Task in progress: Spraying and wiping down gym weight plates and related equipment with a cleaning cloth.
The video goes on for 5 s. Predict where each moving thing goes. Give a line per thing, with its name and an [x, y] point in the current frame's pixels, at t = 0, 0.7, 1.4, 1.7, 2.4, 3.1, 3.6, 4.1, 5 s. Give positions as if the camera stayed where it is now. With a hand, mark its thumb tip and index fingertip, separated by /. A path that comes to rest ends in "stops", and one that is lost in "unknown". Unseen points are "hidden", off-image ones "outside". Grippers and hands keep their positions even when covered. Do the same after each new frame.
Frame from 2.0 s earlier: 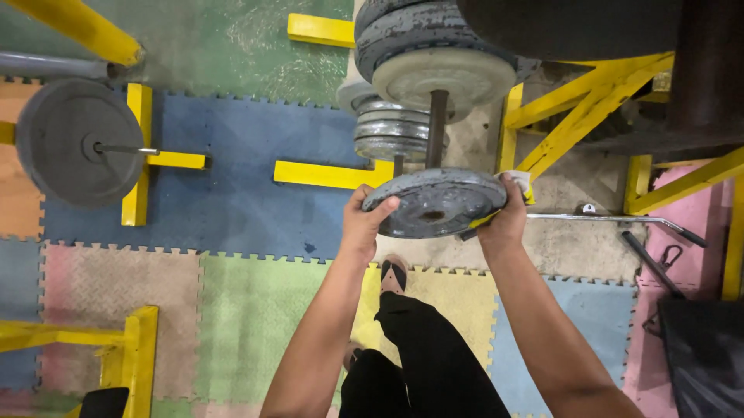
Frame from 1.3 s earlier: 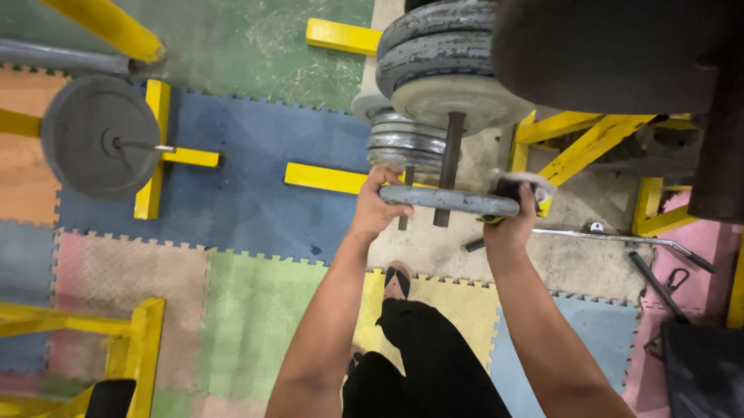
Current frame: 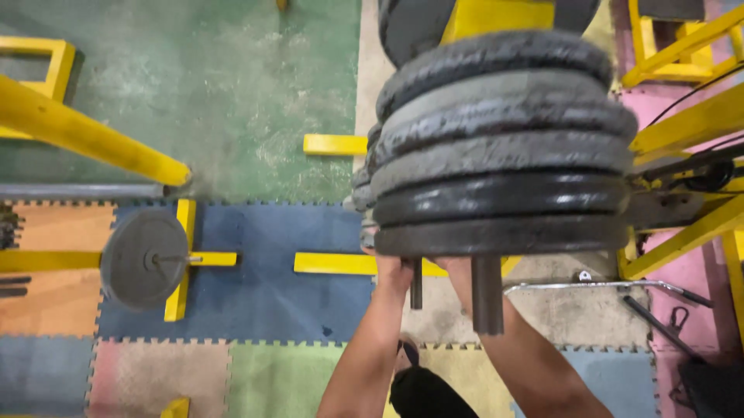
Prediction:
purple cloth with white and yellow trim: hidden hidden hidden hidden [568, 103] [564, 65] [558, 64] [578, 91] [616, 142]
left hand: [378, 228]/[387, 216] [355, 212]/[385, 189] [378, 195]/[395, 187] [360, 193]/[366, 185] [525, 115]/[492, 58] [530, 125]/[495, 58] [521, 118]/[486, 61] [527, 123]/[477, 103] [493, 179]/[477, 107]
right hand: [475, 224]/[452, 216] [547, 199]/[520, 191] [479, 183]/[459, 178] [486, 198]/[468, 188] [541, 138]/[591, 65] [512, 92]/[560, 34] [515, 89]/[565, 29] unknown

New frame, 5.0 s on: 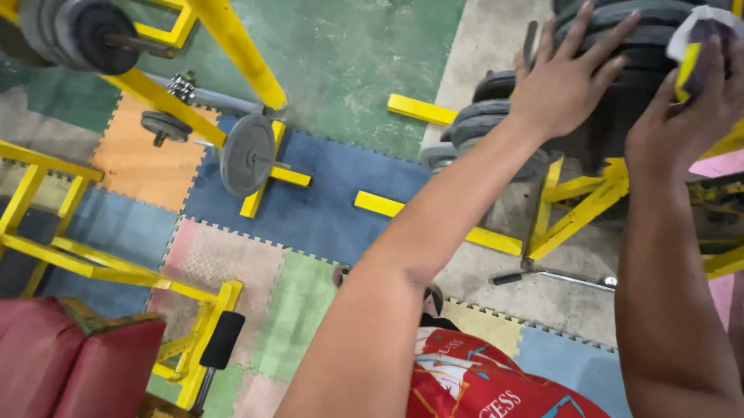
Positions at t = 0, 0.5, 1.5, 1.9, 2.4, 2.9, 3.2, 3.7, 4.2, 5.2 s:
purple cloth with white and yellow trim: [700, 52] [407, 68] [132, 74] [95, 11] outside outside outside outside outside outside
small light grey weight plate: [76, 33] [76, 33] [76, 33] [76, 33] [76, 33] [76, 33] [76, 33] [76, 33] [76, 33] [90, 21]
small light grey weight plate: [57, 28] [57, 28] [57, 28] [57, 28] [57, 28] [57, 28] [57, 28] [57, 28] [57, 28] [81, 22]
left hand: [618, 66]/[623, 19] [380, 104]/[366, 57] [165, 110]/[113, 74] [135, 62]/[49, 24] [104, 29]/[3, 8] [102, 28]/[9, 8] [105, 33]/[8, 11] [106, 34]/[18, 16] [106, 25]/[21, 15] [116, 24]/[31, 26]
right hand: [669, 92]/[707, 45] [403, 117]/[395, 66] [152, 108]/[117, 72] [122, 45]/[80, 10] [62, 11]/outside [58, 7]/outside [55, 10]/outside [62, 10]/outside [98, 11]/outside [122, 15]/outside

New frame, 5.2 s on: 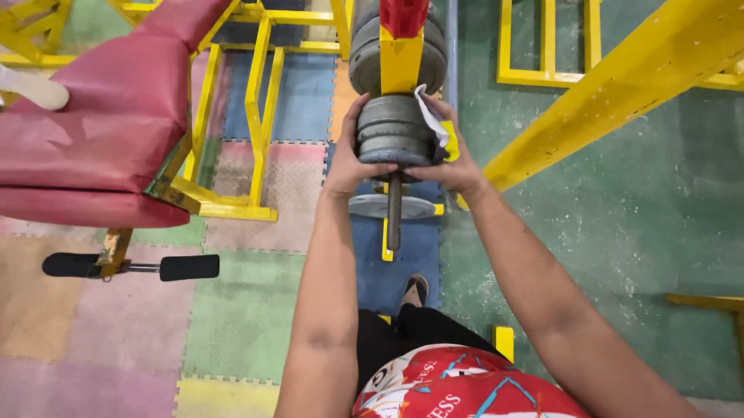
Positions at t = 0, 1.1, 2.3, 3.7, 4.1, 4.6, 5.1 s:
purple cloth with white and yellow trim: [438, 125] [427, 175] [446, 187] [433, 289] [361, 293] [252, 280] [182, 244]
small dark blue-grey weight plate: [395, 158] [388, 206] [393, 199] [378, 295] [314, 302] [219, 306] [164, 283]
small light grey weight plate: [394, 144] [389, 172] [394, 184] [379, 279] [315, 289] [217, 294] [159, 268]
small light grey weight plate: [393, 131] [391, 151] [395, 171] [380, 266] [315, 276] [215, 281] [155, 258]
left hand: [396, 173]/[365, 97] [383, 200]/[352, 139] [393, 199]/[368, 163] [377, 304]/[355, 260] [308, 312]/[289, 276] [208, 314]/[190, 291] [148, 280]/[133, 271]
right hand: [408, 176]/[427, 98] [392, 208]/[421, 161] [401, 207]/[423, 168] [389, 301]/[412, 268] [327, 309]/[343, 277] [224, 313]/[234, 275] [160, 278]/[168, 244]

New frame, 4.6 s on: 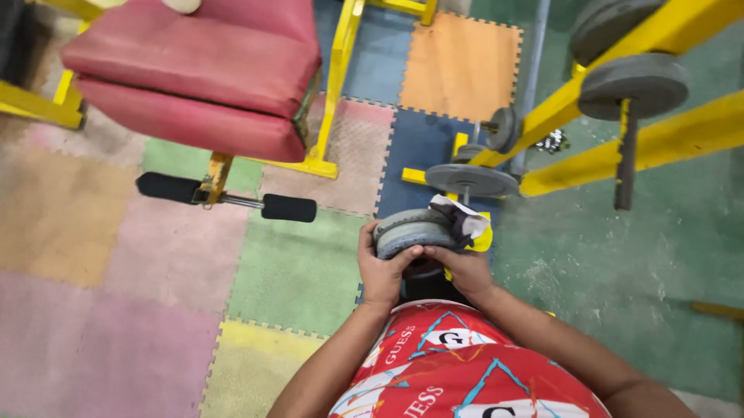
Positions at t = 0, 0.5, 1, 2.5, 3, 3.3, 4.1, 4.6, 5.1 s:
purple cloth with white and yellow trim: [463, 222] [381, 175] [280, 53] [193, 28] [165, 25] [152, 17] [159, 19] [209, 42] [208, 37]
small dark blue-grey weight plate: [416, 244] [348, 212] [257, 102] [176, 50] [166, 60] [154, 52] [161, 31] [212, 51] hidden
small light grey weight plate: [413, 231] [342, 198] [247, 84] [166, 31] hidden hidden [160, 46] [167, 39] [134, 33]
small light grey weight plate: [410, 218] [337, 186] [239, 71] [157, 23] hidden hidden hidden [161, 37] [161, 37]
left hand: [422, 249]/[387, 225] [346, 206]/[314, 196] [243, 76]/[227, 86] [154, 14]/[141, 34] [152, 38]/[146, 44] [142, 34]/[144, 41] [163, 51]/[154, 8] [184, 67]/[176, 13] [137, 61]/[141, 6]
right hand: [429, 251]/[436, 215] [355, 207]/[359, 174] [255, 74]/[265, 49] [180, 28]/[200, 28] [174, 50]/[161, 10] [135, 67]/[144, 2] [156, 67]/[158, 1] [196, 91]/[196, 27] [192, 74]/[197, 28]

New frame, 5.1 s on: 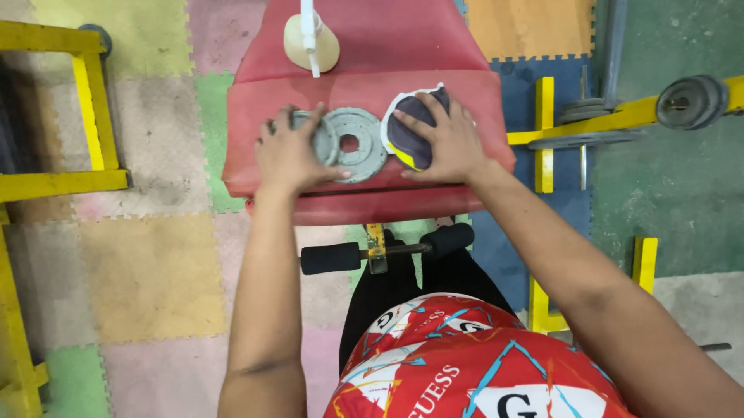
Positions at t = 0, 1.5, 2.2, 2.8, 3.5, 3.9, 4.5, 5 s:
purple cloth with white and yellow trim: [415, 125] [416, 121] [430, 125] [610, 198] outside outside outside outside
small light grey weight plate: [308, 139] [262, 148] [264, 148] [264, 148] [264, 148] [264, 148] hidden hidden
left hand: [345, 183]/[321, 109] [351, 195]/[329, 97] [429, 184]/[405, 116] [565, 225]/[581, 175] outside outside outside outside
right hand: [404, 176]/[396, 118] [398, 166]/[401, 105] [422, 166]/[417, 128] [581, 233]/[594, 197] outside outside outside outside

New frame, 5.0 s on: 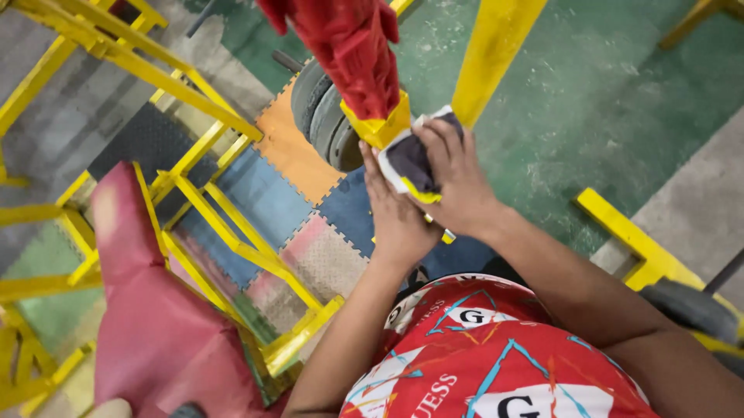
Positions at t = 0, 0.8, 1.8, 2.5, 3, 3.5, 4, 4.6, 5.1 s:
purple cloth with white and yellow trim: [416, 157] [441, 136] [524, 166] [566, 142] [590, 232] [506, 300] [406, 351] [335, 390] [309, 393]
thick grey weight plate stack: hidden [418, 166] [496, 216] [519, 218] [561, 291] [507, 346] [424, 397] outside outside
left hand: [443, 199]/[395, 145] [417, 185]/[387, 165] [499, 226]/[460, 228] [547, 234]/[494, 232] [587, 295]/[542, 295] [512, 344]/[498, 342] [411, 397]/[416, 390] outside outside
right hand: [406, 191]/[418, 125] [435, 171]/[427, 122] [518, 204]/[507, 149] [553, 189]/[541, 143] [589, 268]/[566, 235] [516, 323]/[490, 301] [418, 371]/[395, 352] [340, 410]/[321, 392] [317, 410]/[298, 392]

